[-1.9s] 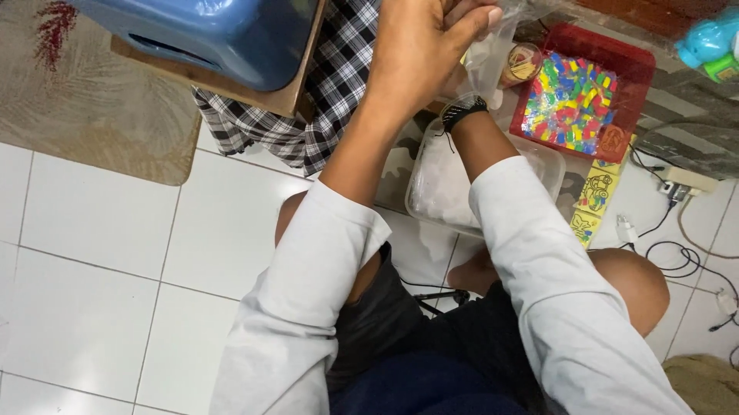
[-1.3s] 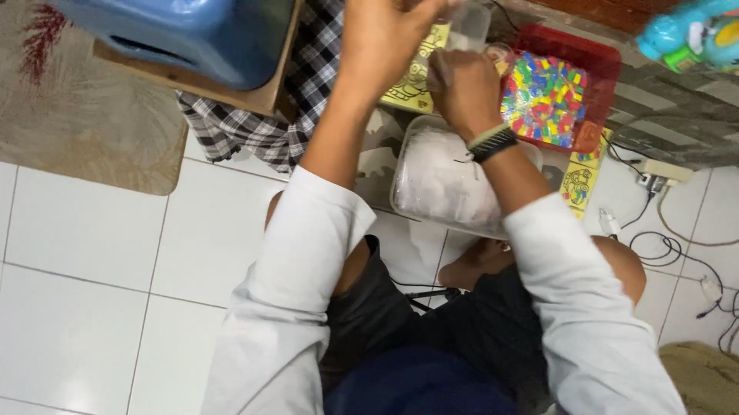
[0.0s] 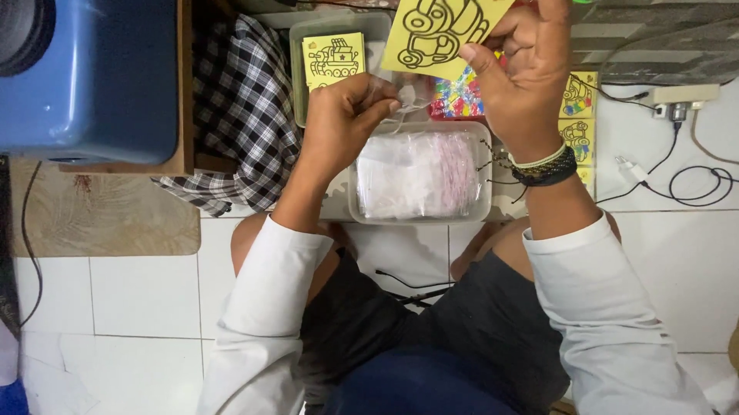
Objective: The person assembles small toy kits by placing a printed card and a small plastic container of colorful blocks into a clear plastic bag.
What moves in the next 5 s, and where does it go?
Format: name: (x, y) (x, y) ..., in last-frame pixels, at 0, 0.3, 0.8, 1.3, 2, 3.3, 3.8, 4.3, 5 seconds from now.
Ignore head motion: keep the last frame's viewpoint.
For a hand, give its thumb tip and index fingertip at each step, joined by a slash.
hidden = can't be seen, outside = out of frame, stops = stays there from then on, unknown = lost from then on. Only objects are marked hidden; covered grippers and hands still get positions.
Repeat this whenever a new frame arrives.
yellow card with car drawing: (445, 31) (438, 35) (423, 67) (413, 82) (402, 112) (358, 79) (375, 87) (387, 95) (350, 67)
clear plastic bag: (402, 95) (408, 98) (401, 105) (403, 104) (404, 110) (360, 71) (383, 73) (393, 84) (351, 65)
small pack of colorful blocks: hidden hidden hidden hidden hidden (464, 31) (390, 83) (403, 76) (372, 85)
left hand: (394, 103)/(385, 105) (404, 111)/(403, 99) (403, 110)/(401, 107) (407, 121)/(405, 113) (399, 122)/(402, 102) (352, 90)/(348, 69) (371, 98)/(370, 87) (381, 108)/(382, 91) (351, 69)/(346, 60)
right hand: (466, 51)/outside (463, 52)/outside (469, 50)/(485, 29) (463, 63)/(469, 51) (442, 80)/(445, 78) (483, 27)/outside (416, 74)/(412, 68) (418, 58)/(416, 57) (475, 26)/(479, 29)

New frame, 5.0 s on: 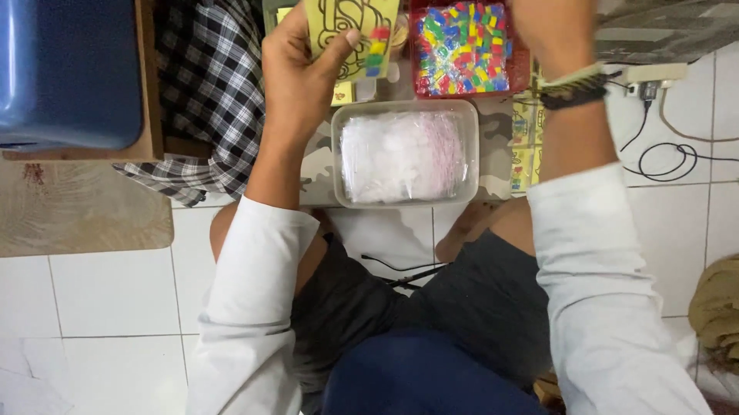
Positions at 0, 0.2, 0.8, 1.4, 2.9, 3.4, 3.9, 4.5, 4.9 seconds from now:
yellow card with car drawing: (352, 32) (341, 29) (325, 35) (317, 36) (386, 30) (415, 59) (411, 63) (412, 68) (413, 73)
clear plastic bag: (353, 30) (342, 27) (328, 35) (319, 35) (396, 9) (422, 39) (415, 43) (417, 46) (417, 51)
small pack of colorful blocks: (376, 52) (368, 47) (344, 51) (338, 48) (393, 51) (428, 75) (426, 90) (429, 95) (432, 83)
thin wooden stick: hidden hidden hidden hidden hidden (451, 1) (430, 25) (415, 46) hidden
left hand: (353, 34)/(348, 24) (342, 31)/(337, 15) (324, 35)/(323, 29) (317, 32)/(315, 20) (372, 49)/(371, 28) (409, 74)/(407, 59) (410, 79)/(408, 62) (410, 71)/(410, 61) (411, 72)/(409, 37)
right hand: outside (424, 26)/(422, 19) (408, 17)/(422, 22) (411, 35)/(420, 15) unknown

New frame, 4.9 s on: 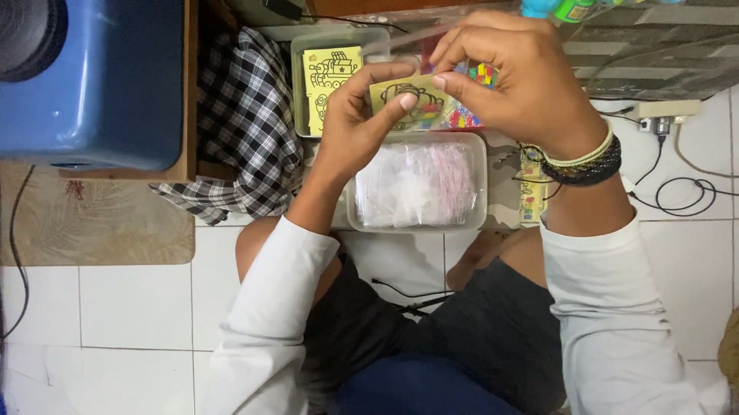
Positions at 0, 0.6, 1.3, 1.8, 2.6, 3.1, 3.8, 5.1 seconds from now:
yellow card with car drawing: (411, 104) (403, 103) (413, 104) (413, 94) (396, 83) (395, 82) (403, 83) (395, 70)
clear plastic bag: (415, 85) (403, 82) (410, 82) (414, 76) (397, 74) (395, 79) (403, 81) (395, 68)
small pack of colorful blocks: (428, 112) (421, 115) (435, 119) (428, 115) (414, 102) (413, 94) (424, 102) (420, 89)
left hand: (411, 102)/(409, 73) (389, 78)/(396, 73) (369, 65)/(358, 29) (396, 89)/(393, 53) (379, 73)/(374, 39) (374, 69)/(368, 51) (377, 76)/(373, 61) (366, 63)/(361, 55)
right hand: (441, 80)/(447, 76) (432, 68)/(438, 60) (447, 41)/(438, 60) (464, 27)/(456, 43) (430, 62)/(429, 31) (436, 57)/(435, 48) (441, 49)/(447, 44) (434, 68)/(435, 38)

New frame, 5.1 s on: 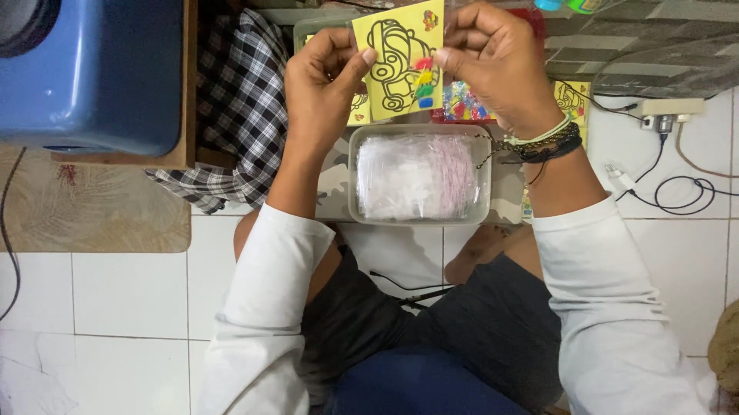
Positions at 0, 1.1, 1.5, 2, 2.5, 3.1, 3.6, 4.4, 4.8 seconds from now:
yellow card with car drawing: (401, 62) (405, 60) (415, 63) (531, 68) (537, 159) (539, 195) (548, 166) (557, 108) (568, 102)
clear plastic bag: (401, 60) (405, 58) (415, 62) (531, 68) (537, 159) (539, 195) (548, 166) (557, 108) (568, 102)
small pack of colorful blocks: (425, 82) (428, 78) (440, 76) (528, 76) (533, 167) (536, 211) (543, 187) hidden hidden
left hand: (371, 55)/(366, 47) (374, 54)/(367, 44) (383, 52)/(381, 40) (378, 70)/(378, 39) (393, 157)/(398, 132) (377, 195)/(392, 156) (378, 193)/(390, 158) (382, 199)/(392, 164) (393, 189)/(395, 171)
right hand: (440, 61)/(442, 30) (441, 49)/(440, 46) (454, 42)/(452, 42) (573, 54)/(569, 52) unknown

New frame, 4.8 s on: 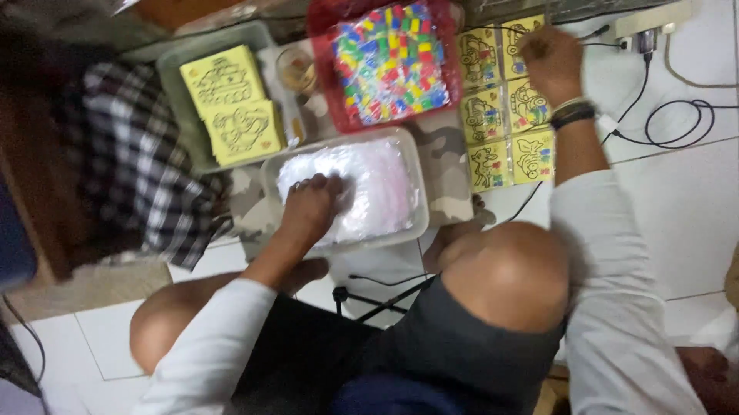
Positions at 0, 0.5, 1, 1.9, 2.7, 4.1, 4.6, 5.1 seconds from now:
yellow card with car drawing: (245, 130) (245, 130) (245, 130) (245, 130) (245, 130) (263, 113) (234, 85) (255, 44)
clear plastic bag: hidden hidden hidden (356, 175) (355, 179) (75, 143) (96, 119) (225, 138)
left hand: (339, 202)/(338, 182) (333, 181)/(330, 185) (343, 193)/(342, 166) (331, 189)/(334, 189) (350, 192)/(354, 190) (72, 128)/(73, 124) (95, 125)/(92, 118) (218, 141)/(219, 139)
right hand: (527, 49)/(520, 48) (354, 148)/(345, 132) (394, 174)/(391, 148) (384, 177)/(382, 173) (362, 147)/(361, 147) (289, 93)/(275, 73) (273, 80)/(268, 68) (301, 7)/outside

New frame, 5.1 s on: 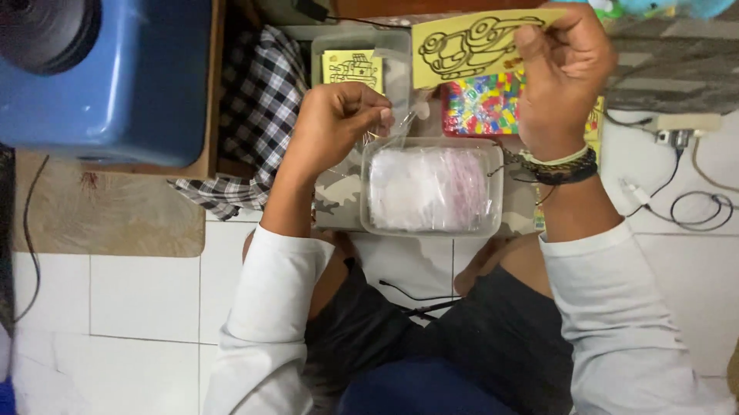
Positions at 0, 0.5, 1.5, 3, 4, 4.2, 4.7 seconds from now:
yellow card with car drawing: (479, 45) (462, 70) (463, 63) (413, 126) (382, 83) stops
clear plastic bag: (393, 111) (421, 125) (417, 121) (416, 113) (384, 69) stops
left hand: (387, 112)/(387, 111) (416, 124)/(413, 123) (410, 122)/(410, 117) (414, 105)/(415, 93) (379, 85)/(377, 81) (375, 88)/(377, 79) (373, 86)/(374, 77)
right hand: (519, 30)/(533, 26) (494, 49)/(504, 40) (497, 40)/(499, 31) (435, 104)/(436, 84) (506, 86)/(498, 72) (493, 101)/(494, 70) (495, 96)/(489, 86)

